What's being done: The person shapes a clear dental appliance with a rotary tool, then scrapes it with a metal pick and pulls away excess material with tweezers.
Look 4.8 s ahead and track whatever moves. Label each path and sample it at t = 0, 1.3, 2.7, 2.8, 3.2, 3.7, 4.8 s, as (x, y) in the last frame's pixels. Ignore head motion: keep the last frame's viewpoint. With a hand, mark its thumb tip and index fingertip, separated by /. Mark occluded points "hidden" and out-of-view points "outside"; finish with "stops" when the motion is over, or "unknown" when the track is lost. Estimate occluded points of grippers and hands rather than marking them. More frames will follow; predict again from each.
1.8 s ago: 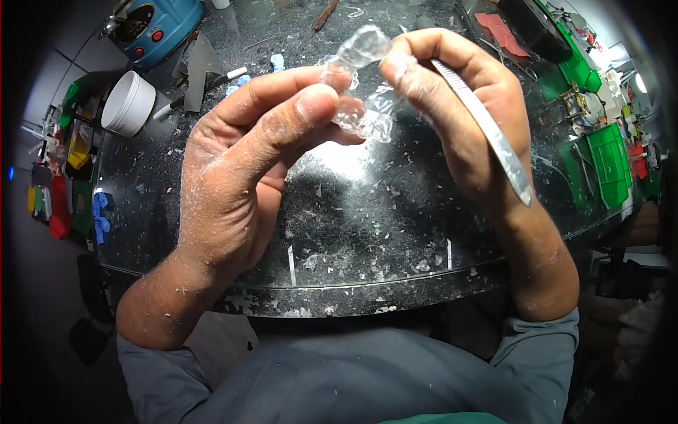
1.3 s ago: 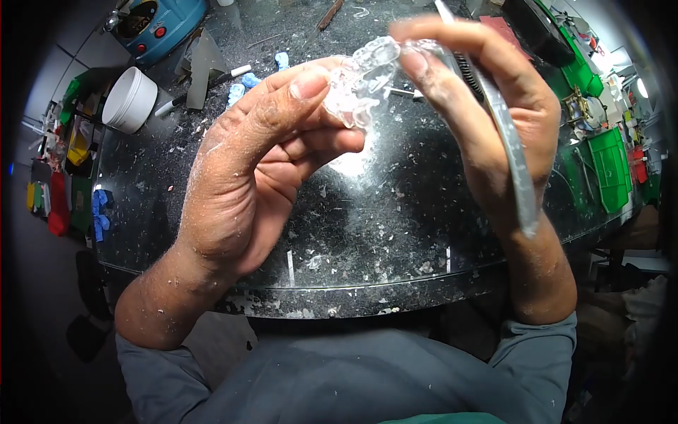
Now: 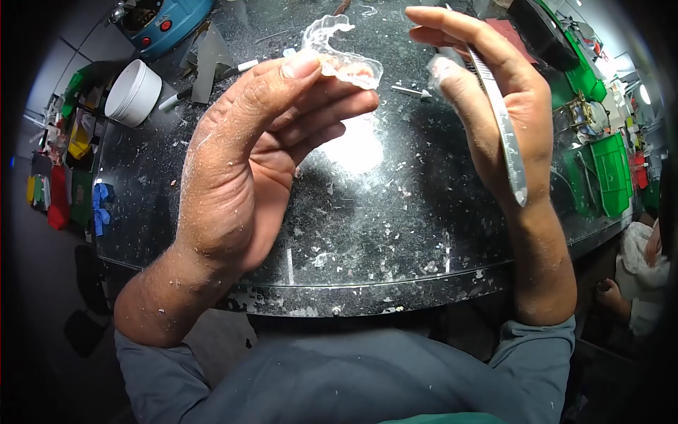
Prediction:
metal scalpel: (496, 104) (507, 128) (492, 99) (509, 106) (535, 101) (513, 128) (487, 129)
clear dental aligner: (339, 55) (337, 64) (327, 187) (327, 187) (327, 187) (360, 152) (363, 70)
left hand: (264, 65)/(327, 59) (257, 62)/(320, 58) (294, 75)/(327, 77) (299, 73)/(325, 75) (346, 273)/(337, 215) (350, 157)/(342, 142) (361, 124)/(363, 72)
right hand: (410, 45)/outside (460, 80)/(436, 89) (438, 62)/(397, 36) (447, 35)/(384, 24) (492, 31)/(438, 22) (463, 35)/(420, 43) (397, 104)/(393, 79)

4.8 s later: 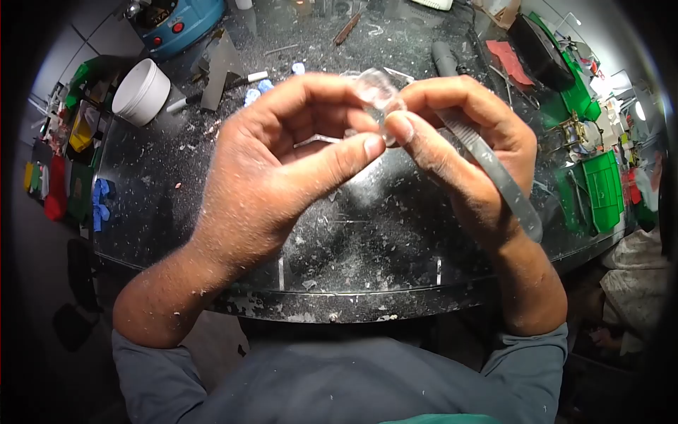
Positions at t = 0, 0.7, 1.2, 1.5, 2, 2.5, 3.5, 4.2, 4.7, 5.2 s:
metal scalpel: (480, 152) (473, 140) (483, 157) (488, 91) (529, 128) (488, 136) (508, 138) stops
clear dental aligner: (377, 98) (355, 132) (376, 153) (327, 73) (353, 69) (383, 106) (371, 86) (374, 91) (373, 89) (368, 93)
left hand: (369, 144)/(372, 95) (341, 101)/(357, 98) (346, 114)/(377, 116) (283, 68)/(321, 46) (291, 71)/(329, 45) (346, 108)/(375, 94) (324, 95)/(357, 67) (328, 104)/(361, 72) (333, 107)/(361, 74) unknown
right hand: (402, 127)/(399, 104) (398, 121)/(400, 95) (404, 124)/(404, 93) (512, 71)/(449, 26) (504, 86)/(465, 43) (415, 116)/(408, 86) (464, 113)/(449, 81) (451, 107)/(439, 84) (458, 116)/(449, 86) (457, 117)/(448, 87)

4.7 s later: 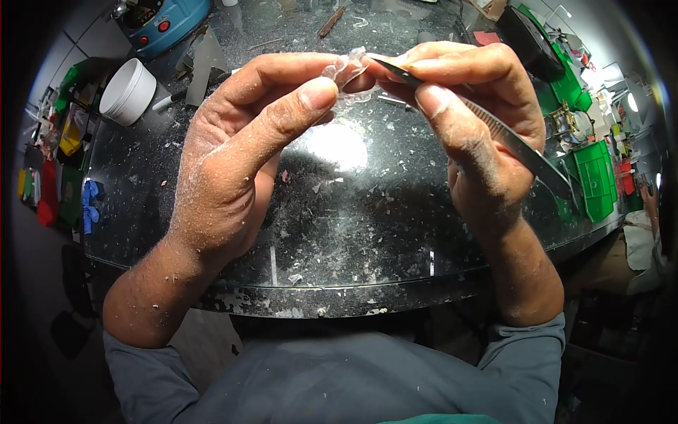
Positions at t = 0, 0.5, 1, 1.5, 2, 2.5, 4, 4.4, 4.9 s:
metal scalpel: (489, 121) (489, 121) (490, 117) (492, 118) (496, 118) (493, 119) (466, 137) (475, 135) (463, 146)
clear dental aligner: (347, 70) (342, 74) (337, 79) (346, 71) (348, 71) (348, 71) (334, 75) (355, 81) (349, 75)
right hand: (440, 99)/(429, 68) (439, 100)/(428, 69) (454, 96)/(430, 68) (487, 115)/(463, 78) (450, 100)/(438, 74) (443, 95)/(424, 71) (406, 124)/(397, 101) (394, 97)/(392, 77) (384, 117)/(389, 100)

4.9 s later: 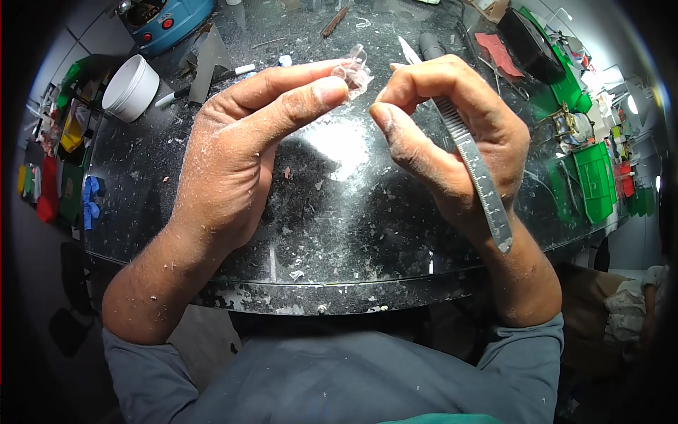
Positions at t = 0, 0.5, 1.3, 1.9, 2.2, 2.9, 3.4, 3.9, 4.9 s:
metal scalpel: (464, 143) (466, 143) (493, 117) (513, 88) (532, 73) (520, 68) (519, 74) (515, 74) (466, 126)
clear dental aligner: (354, 72) (366, 81) (307, 56) (298, 44) (228, 45) (94, 173) hidden hidden (120, 179)
clear dental aligner: hidden hidden (340, 74) (340, 74) (340, 74) (340, 74) (340, 74) (332, 72) (345, 95)
clear plastic offcut strip: hidden hidden (381, 58) (414, 38) hidden hidden hidden hidden hidden
left hand: (322, 95)/(345, 71) (334, 107)/(352, 80) (263, 55)/(296, 46) (251, 45)/(285, 38) (214, 5)/(255, 24) (104, 168)/(101, 161) (155, 78)/(141, 15) (330, 77)/(339, 58) (335, 111)/(349, 97)
right hand: (387, 114)/(393, 97) (386, 114)/(391, 95) (418, 79)/(420, 66) (457, 46)/(457, 41) (498, 32)/(497, 31) (498, 37)/(489, 24) (494, 35)/(489, 33) (498, 38)/(491, 36) (392, 99)/(377, 72)

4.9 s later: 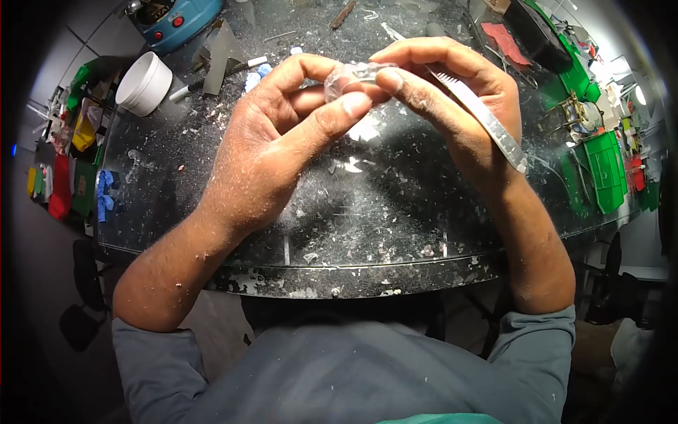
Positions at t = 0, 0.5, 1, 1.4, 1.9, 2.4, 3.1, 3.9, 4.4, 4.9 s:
metal scalpel: (471, 103) (480, 99) (491, 91) (514, 85) (490, 82) (489, 86) (490, 88) (505, 101) (492, 133) (474, 133)
clear dental aligner: (355, 78) (373, 86) (388, 103) (361, 76) (352, 65) (353, 67) (354, 68) (343, 63) (363, 77) (367, 105)
left hand: (346, 92)/(359, 80) (343, 94)/(368, 84) (358, 104)/(382, 91) (333, 90)/(361, 65) (325, 87)/(348, 57) (334, 94)/(352, 58) (334, 92)/(352, 62) (305, 68)/(329, 48) (339, 96)/(359, 68) (347, 96)/(371, 73)
right hand: (399, 79)/(384, 55) (408, 64)/(389, 49) (433, 46)/(405, 47) (479, 52)/(442, 2) (439, 82)/(441, 51) (430, 81)/(433, 54) (430, 78)/(431, 50) (424, 46)/(423, 22) (403, 95)/(397, 58) (397, 100)/(390, 74)

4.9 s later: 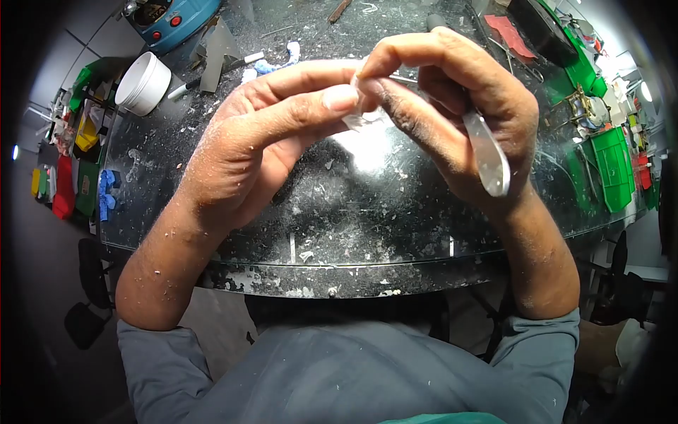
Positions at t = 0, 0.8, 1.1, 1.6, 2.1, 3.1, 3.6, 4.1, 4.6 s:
metal scalpel: (475, 125) (512, 83) (526, 60) (503, 17) (469, 78) (501, 76) (486, 47) (494, 45) (498, 92)
clear dental aligner: (360, 98) (297, 44) (305, 50) (317, 49) (369, 83) (356, 91) (334, 73) (340, 67) (297, 58)
clear plastic offcut strip: hidden (378, 29) (401, 7) hidden hidden hidden hidden hidden hidden
left hand: (335, 88)/(364, 64) (238, 39)/(289, 15) (243, 41)/(293, 20) (257, 44)/(302, 18) (344, 136)/(365, 88) (334, 89)/(349, 60) (312, 71)/(331, 49) (312, 78)/(311, 42) (282, 82)/(261, 39)
right hand: (390, 91)/(382, 64) (427, 38)/(423, 19) (454, 18)/(447, 8) (471, 5)/outside (397, 63)/(394, 55) (525, 12)/(444, 6) (438, 44)/(428, 4) (421, 30)/(417, 9) (416, 74)/(424, 47)

